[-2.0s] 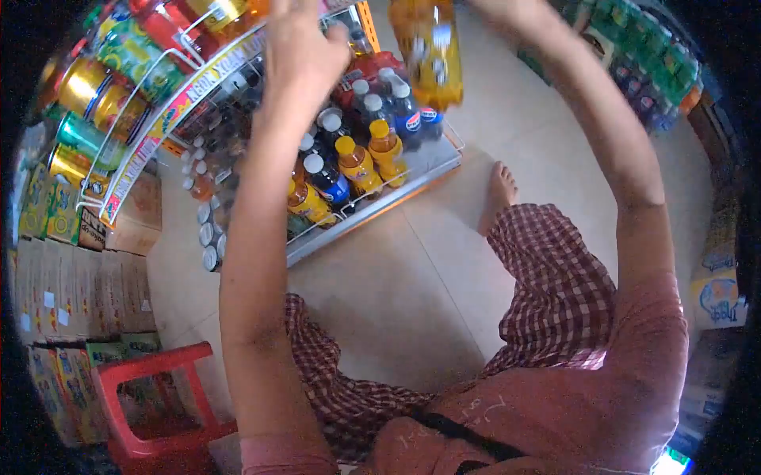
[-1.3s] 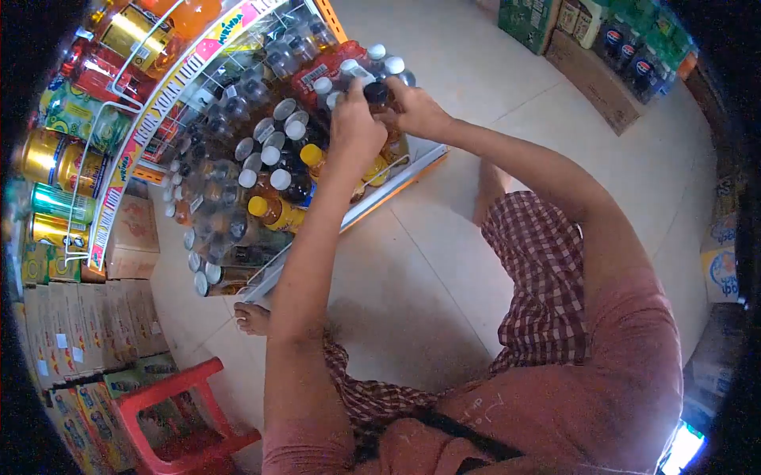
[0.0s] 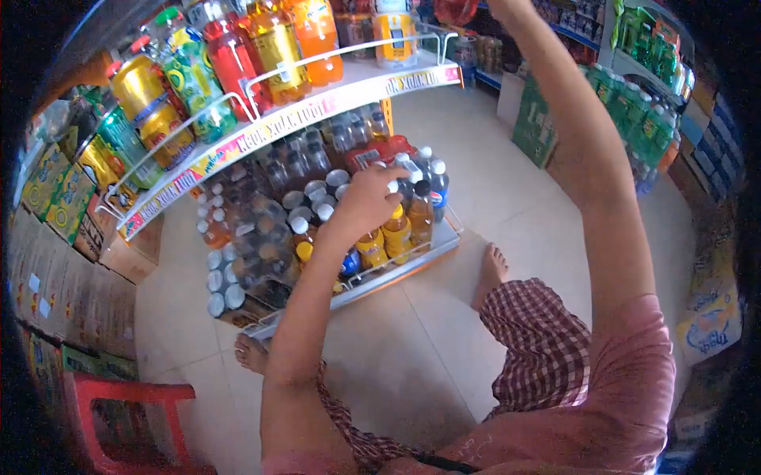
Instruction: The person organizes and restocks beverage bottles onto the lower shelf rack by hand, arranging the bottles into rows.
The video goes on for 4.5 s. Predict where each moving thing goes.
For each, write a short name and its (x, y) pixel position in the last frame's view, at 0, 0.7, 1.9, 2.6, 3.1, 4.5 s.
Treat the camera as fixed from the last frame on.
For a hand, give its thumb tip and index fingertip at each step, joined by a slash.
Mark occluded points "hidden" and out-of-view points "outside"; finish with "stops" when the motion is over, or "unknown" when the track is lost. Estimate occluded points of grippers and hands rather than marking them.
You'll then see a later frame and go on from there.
red drink bottle with red cap: (455, 11) (459, 192) (444, 209) (444, 209) (444, 209) outside
yellow-capped tea bottle: (307, 253) (307, 253) (323, 271) (324, 272) (327, 268) (328, 266)
left hand: (395, 196)/(405, 173) (448, 197)/(456, 176) (306, 256)/(305, 249) (308, 260)/(316, 250) (316, 245)/(319, 225) (388, 18)/outside
right hand: outside (452, 198)/(460, 182) (342, 248)/(328, 230) (346, 248)/(325, 233) (423, 163)/(419, 147) outside

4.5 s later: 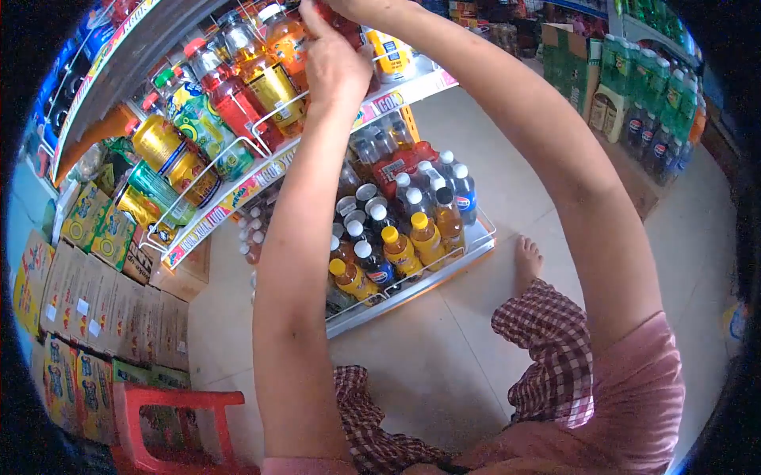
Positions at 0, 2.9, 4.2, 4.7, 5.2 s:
yellow-capped tea bottle: (427, 240) (427, 240) (443, 229) (475, 203) (477, 215)
left hand: (364, 39)/(325, 15) (426, 144)/(433, 128) (440, 201)/(434, 187) (468, 183)/(468, 166) (474, 200)/(474, 176)
right hand: outside (433, 42)/(445, 21) (440, 211)/(435, 193) (466, 194)/(466, 165) (472, 200)/(474, 179)

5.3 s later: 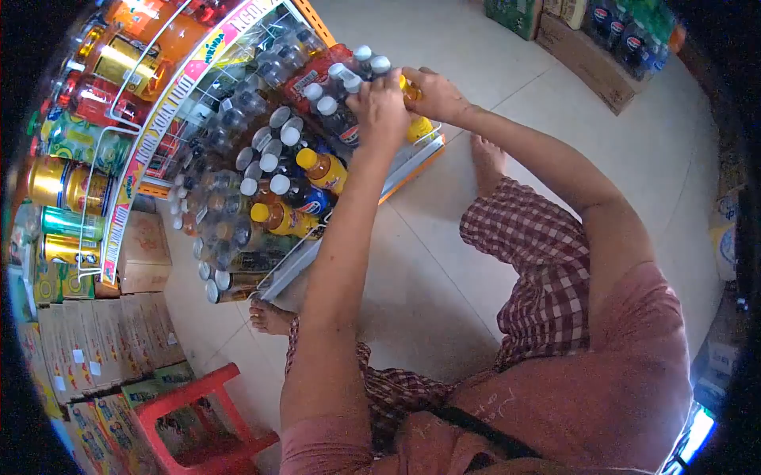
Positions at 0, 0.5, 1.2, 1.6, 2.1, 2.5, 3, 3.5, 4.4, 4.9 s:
yellow-capped tea bottle: (415, 115) (400, 117) (382, 120) (397, 122) (391, 131) (385, 140) (376, 154) (291, 211) stops
yellow-capped tea bottle: (323, 170) (323, 170) (333, 169) (349, 152) (360, 126) (381, 136) (379, 142) (355, 154) (321, 187) (321, 187)
Pepsi bottle with white cap: (302, 196) (302, 196) (302, 196) (302, 196) (302, 196) (302, 196) (302, 196) (302, 196) (338, 174) (347, 172)
Pepsi bottle with white cap: (300, 140) (300, 140) (300, 140) (300, 140) (300, 140) (300, 140) (300, 140) (305, 170) (317, 170) (322, 171)
left hand: (404, 107)/(396, 71) (312, 129)/(309, 107) (327, 150)/(319, 141) (341, 129)/(330, 118) (343, 97)/(317, 109) (371, 109)/(348, 109) (373, 114)/(355, 98) (294, 153)/(288, 138) (326, 145)/(320, 138) (312, 137)/(300, 137)
right hand: (399, 99)/(400, 74) (400, 103)/(407, 69) (378, 111)/(382, 81) (399, 103)/(405, 77) (385, 115)/(365, 91) (391, 133)/(371, 98) (387, 104)/(368, 89) (363, 133)/(351, 104) (348, 154)/(335, 136) (336, 141)/(318, 115)

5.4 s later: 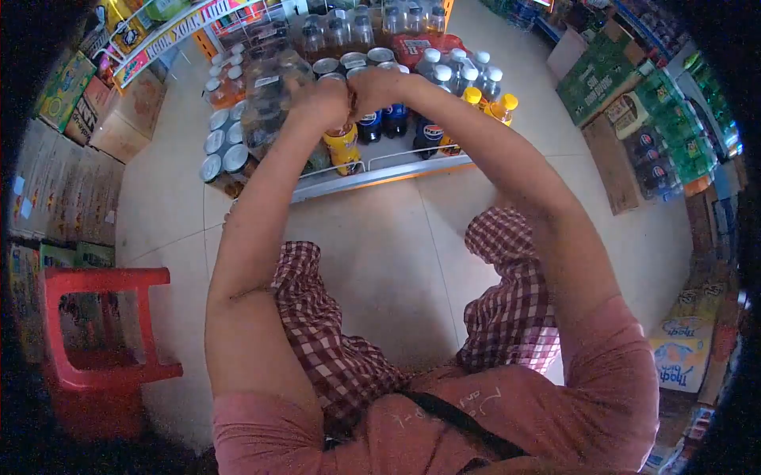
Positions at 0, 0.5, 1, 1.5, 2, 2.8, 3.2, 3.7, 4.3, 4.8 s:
yellow-capped tea bottle: (342, 146) (388, 123) (419, 129) stops
orange soda bottle with white cap: (336, 97) (336, 97) (336, 97) (344, 121) (369, 129) (376, 134) stops
Pepsi bottle with white cap: (370, 123) (371, 121) (373, 119) (375, 116) (365, 113) (351, 109) (349, 113) (341, 139) stops
Pepsi bottle with white cap: (396, 120) (396, 120) hidden hidden hidden hidden hidden hidden (388, 83) (367, 86)
left hand: (343, 122)/(329, 102) (381, 99)/(373, 90) (416, 111)/(397, 97) (335, 93)/(328, 80) (365, 100)/(361, 91) (369, 79)/(373, 70) (350, 89)/(343, 75) (340, 119)/(334, 106) (359, 97)/(347, 94) (326, 90)/(317, 78)
right hand: (350, 120)/(355, 102) (396, 96)/(389, 84) (416, 98)/(414, 87) (382, 91)/(377, 80) (381, 107)/(379, 95) (389, 108)/(378, 93) (374, 115)/(370, 95) (364, 114)/(361, 106) (398, 75)/(390, 62) (341, 93)/(344, 80)

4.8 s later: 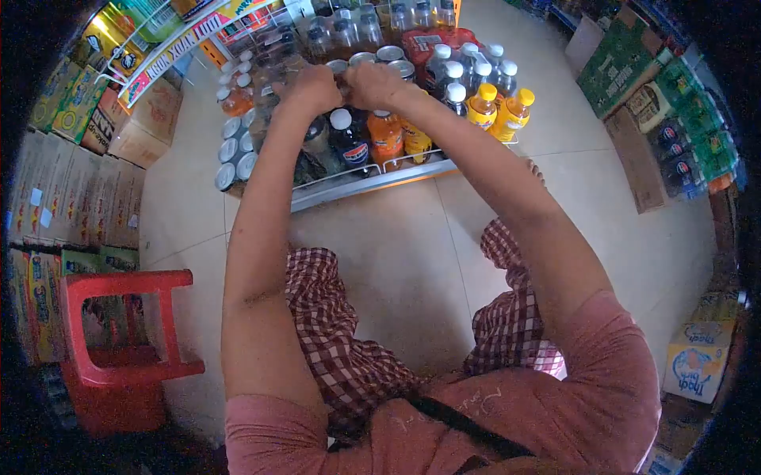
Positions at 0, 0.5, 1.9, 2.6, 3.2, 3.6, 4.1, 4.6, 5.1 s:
yellow-capped tea bottle: (480, 112) (480, 112) (480, 112) (480, 112) (491, 121) (478, 113) (475, 65) (444, 61) (422, 82)
yellow-capped tea bottle: (416, 139) (416, 139) (420, 107) hidden hidden hidden hidden hidden hidden
Pepsi bottle with white cap: (452, 107) (452, 107) (460, 122) (425, 129) (433, 128) (429, 131) (425, 128) stops
Pepsi bottle with white cap: (377, 87) (353, 93) hidden hidden hidden hidden hidden hidden hidden
left hand: (333, 95)/(324, 83) (349, 97)/(348, 76) (400, 92)/(404, 84) (394, 100)/(386, 94) (414, 110)/(420, 93) (414, 116)/(419, 104) (414, 115)/(419, 100) (422, 118)/(430, 99) (411, 85)/(404, 80)
right hand: (347, 98)/(350, 85) (387, 70)/(374, 58) (453, 105)/(446, 90) (417, 110)/(411, 93) (478, 103)/(469, 88) (459, 81)/(453, 68) (468, 17)/(477, 21) (435, 27)/(442, 18) (411, 76)/(421, 65)

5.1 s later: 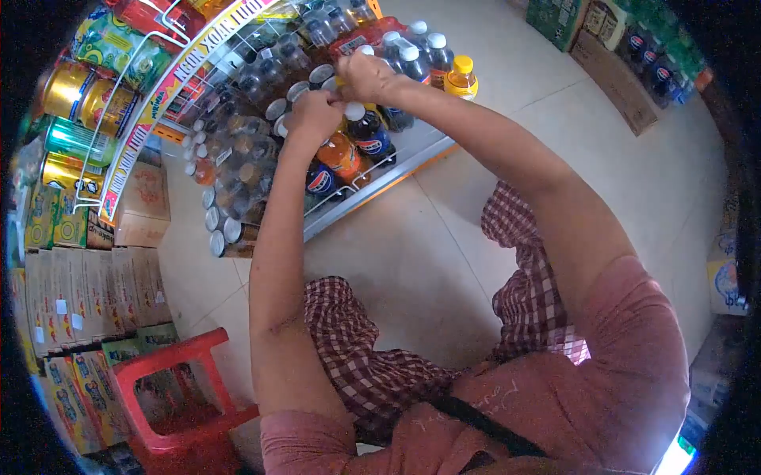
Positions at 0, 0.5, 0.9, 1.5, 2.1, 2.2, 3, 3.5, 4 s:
yellow-capped tea bottle: (460, 82) (460, 82) (443, 99) (386, 111) (397, 119) stops
left hand: (342, 103)/(336, 99) (333, 109)/(332, 100) (356, 102)/(360, 97) (371, 111)/(365, 89) (363, 112)/(360, 90) (358, 112)/(353, 88) (352, 203)/(357, 189) (405, 161)/(378, 132) (431, 149)/(397, 123)
right hand: (339, 93)/(346, 77) (412, 45)/(415, 29) (458, 82)/(442, 66) (385, 86)/(368, 65) (397, 99)/(379, 83) (389, 99)/(370, 80) outside (608, 188)/(609, 126) (395, 129)/(401, 95)

